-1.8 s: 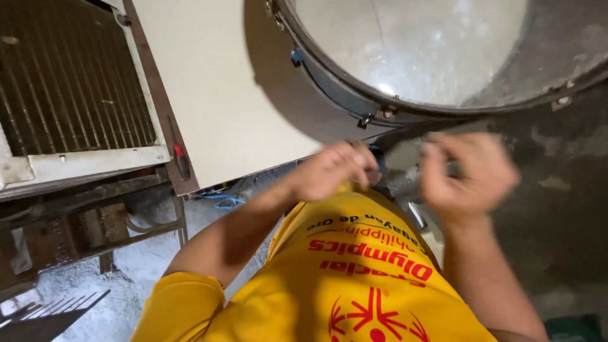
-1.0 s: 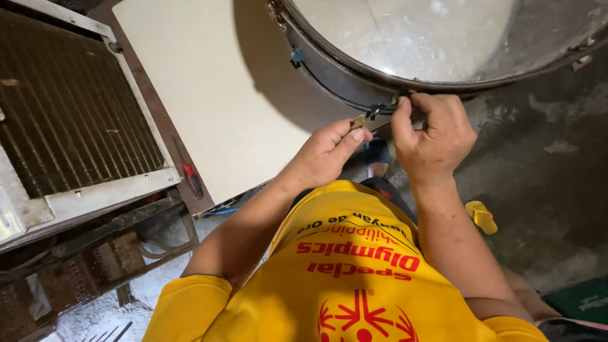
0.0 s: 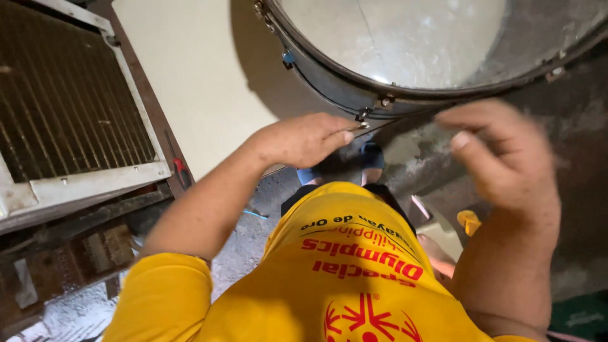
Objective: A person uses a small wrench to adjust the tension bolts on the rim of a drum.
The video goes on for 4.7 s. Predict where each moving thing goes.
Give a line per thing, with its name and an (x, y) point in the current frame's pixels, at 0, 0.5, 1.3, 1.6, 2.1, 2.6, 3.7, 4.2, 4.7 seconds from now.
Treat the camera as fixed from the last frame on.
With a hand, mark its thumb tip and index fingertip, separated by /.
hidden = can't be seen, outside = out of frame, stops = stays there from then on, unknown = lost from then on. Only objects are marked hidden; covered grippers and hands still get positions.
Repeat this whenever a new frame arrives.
small silver wrench: (359, 126) (357, 104) (366, 104) (380, 111) (439, 114) (375, 124) (428, 131) (374, 124) (375, 110)
large drum with clear head: (427, 36) (441, 17) (442, 20) (437, 21) (430, 27) (431, 27) outside outside outside
left hand: (354, 136)/(359, 137) (347, 105)/(348, 106) (364, 101)/(359, 108) (381, 121)/(387, 135) (418, 105)/(442, 107) (370, 135)/(375, 140) (421, 120)/(439, 126) (369, 132)/(374, 139) (368, 115)/(365, 122)
right hand: (456, 138)/(444, 119) (510, 58)/(489, 47) (505, 67)/(486, 54) stops

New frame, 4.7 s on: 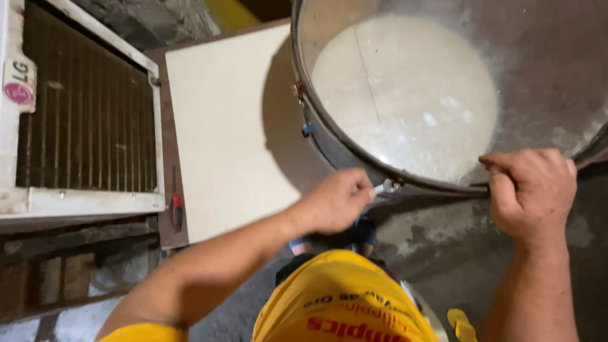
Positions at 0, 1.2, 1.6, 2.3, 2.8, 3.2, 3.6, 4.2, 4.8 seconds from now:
small silver wrench: (380, 189) (379, 188) (375, 186) (467, 221) (362, 196) (384, 200) (383, 196) (323, 133) (348, 137)
large drum with clear head: (451, 84) (449, 104) (445, 111) (440, 115) (454, 113) (454, 111) (454, 113) (471, 86) (464, 89)
left hand: (373, 193)/(369, 198) (370, 186)/(371, 189) (371, 185)/(370, 191) (457, 208)/(477, 215) (375, 204)/(379, 193) (399, 199)/(395, 185) (398, 196)/(388, 191) (349, 134)/(318, 119) (357, 144)/(321, 113)
right hand: (499, 175)/(483, 162) (503, 178)/(481, 164) (501, 176)/(483, 162) (500, 174)/(485, 160) (500, 171)/(484, 162) (501, 172)/(485, 164) (501, 173)/(485, 163) (536, 224)/(588, 200) (598, 154)/(585, 168)

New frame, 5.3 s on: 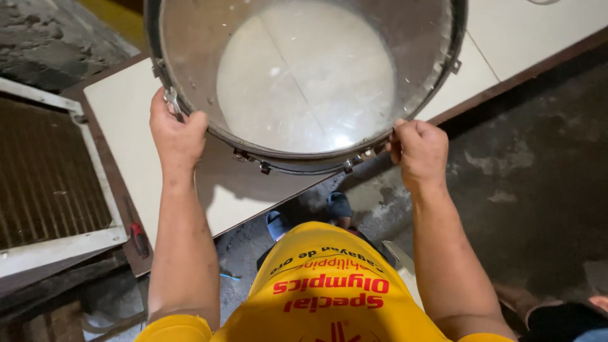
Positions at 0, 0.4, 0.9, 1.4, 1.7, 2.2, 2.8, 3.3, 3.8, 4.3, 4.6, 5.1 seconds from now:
small silver wrench: (174, 104) (147, 90) (279, 189) (320, 194) (331, 204) (319, 216) (271, 199) (257, 169) (254, 170) (252, 173) stops
large drum with clear head: (306, 66) (304, 75) (299, 99) stops
left hand: (198, 117)/(176, 85) (161, 97)/(140, 78) (287, 197)/(310, 203) (249, 192)/(250, 176) (208, 166)/(201, 145) (212, 148)/(202, 150) (210, 147)/(202, 146) (209, 149)/(204, 145) (210, 153)/(206, 149) (216, 155)/(196, 142) (218, 151)/(203, 143) (210, 151)/(206, 145)
right hand: (396, 121)/(394, 139) (366, 134)/(365, 154) (294, 221)/(276, 205) (332, 208)/(322, 210) (339, 220)/(329, 218) (327, 227)/(318, 228) (279, 209)/(274, 213) (225, 174)/(225, 184) (224, 177)/(227, 168) (227, 185)/(227, 173) (231, 184)/(229, 175) (224, 183)/(221, 169)

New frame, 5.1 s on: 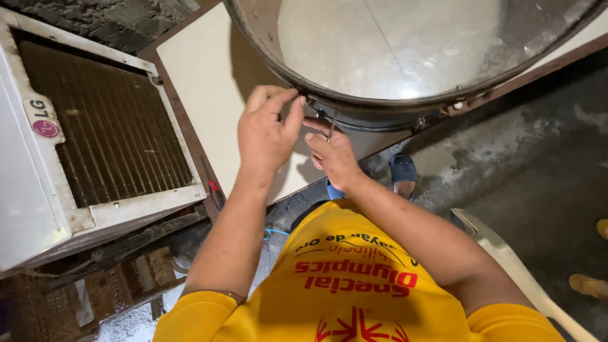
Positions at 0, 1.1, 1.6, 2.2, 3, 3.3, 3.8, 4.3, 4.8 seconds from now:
small silver wrench: (333, 125) (304, 128) (278, 129) (280, 134) (303, 125) (284, 126) (278, 111) (275, 96) (305, 116)
left hand: (301, 100)/(296, 93) (288, 102)/(291, 90) (287, 107)/(288, 89) (289, 98)/(290, 88) (307, 95)/(303, 84) (287, 100)/(293, 91) (260, 125)/(269, 110) (256, 98)/(272, 91) (307, 132)/(315, 139)
right hand: (306, 139)/(302, 124) (305, 142)/(295, 146) (271, 130)/(267, 130) (281, 126)/(275, 134) (299, 120)/(292, 133) (289, 116)/(283, 128) (280, 123)/(282, 126) (417, 111)/(404, 100) (479, 23)/(472, 20)

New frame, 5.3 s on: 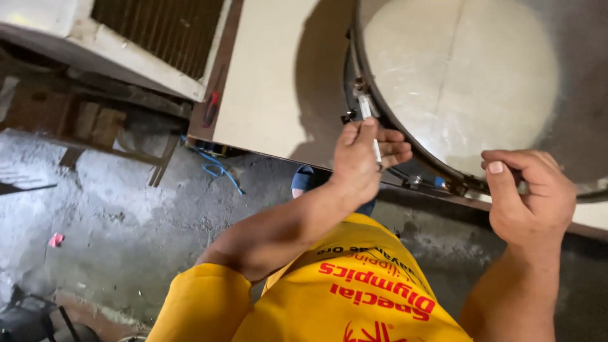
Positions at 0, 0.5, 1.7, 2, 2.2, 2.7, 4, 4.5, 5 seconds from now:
small silver wrench: (371, 128) (328, 100) (349, 98) (366, 111) (377, 134) (333, 60) (340, 103) (348, 97) (354, 103)
left hand: (372, 118)/(379, 125) (320, 105)/(324, 105) (340, 100)/(339, 114) (365, 127)/(378, 137) (380, 134)/(392, 132) (336, 78)/(344, 69) (358, 98)/(368, 90) (361, 94)/(365, 84) (366, 96)/(368, 88)
right hand: (495, 160)/(488, 158) (484, 158)/(480, 155) (484, 153)/(483, 154) (483, 155)/(482, 152) (496, 164)/(497, 154) (355, 106)/(363, 118) (365, 107)/(369, 109) (362, 105)/(367, 110) (366, 111)/(360, 116)

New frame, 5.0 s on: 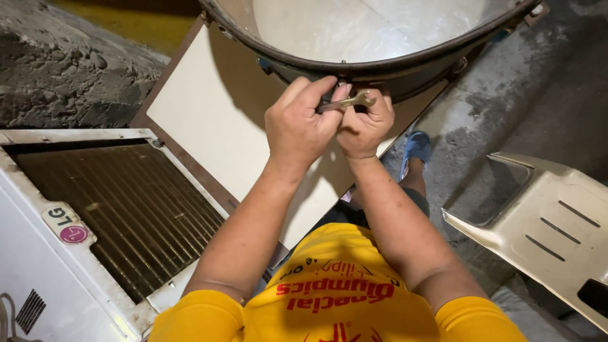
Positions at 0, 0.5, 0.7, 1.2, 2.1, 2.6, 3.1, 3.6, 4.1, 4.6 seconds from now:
small silver wrench: (344, 104) (348, 103) (340, 111) (309, 105) (351, 107) (322, 95) (312, 101) (316, 92) (362, 93) (412, 78)
left hand: (344, 87)/(337, 81) (344, 84)/(337, 82) (344, 92)/(336, 83) (316, 107)/(316, 92) (343, 87)/(337, 83) (323, 119)/(312, 103) (294, 115)/(304, 100) (300, 98)/(309, 90) (364, 103)/(366, 114) (422, 65)/(443, 56)
right hand: (349, 92)/(351, 100) (346, 87)/(349, 94) (346, 92)/(352, 95) (340, 90)/(347, 91) (353, 88)/(355, 95) (346, 107)/(361, 92) (432, 110)/(430, 98) outside outside outside

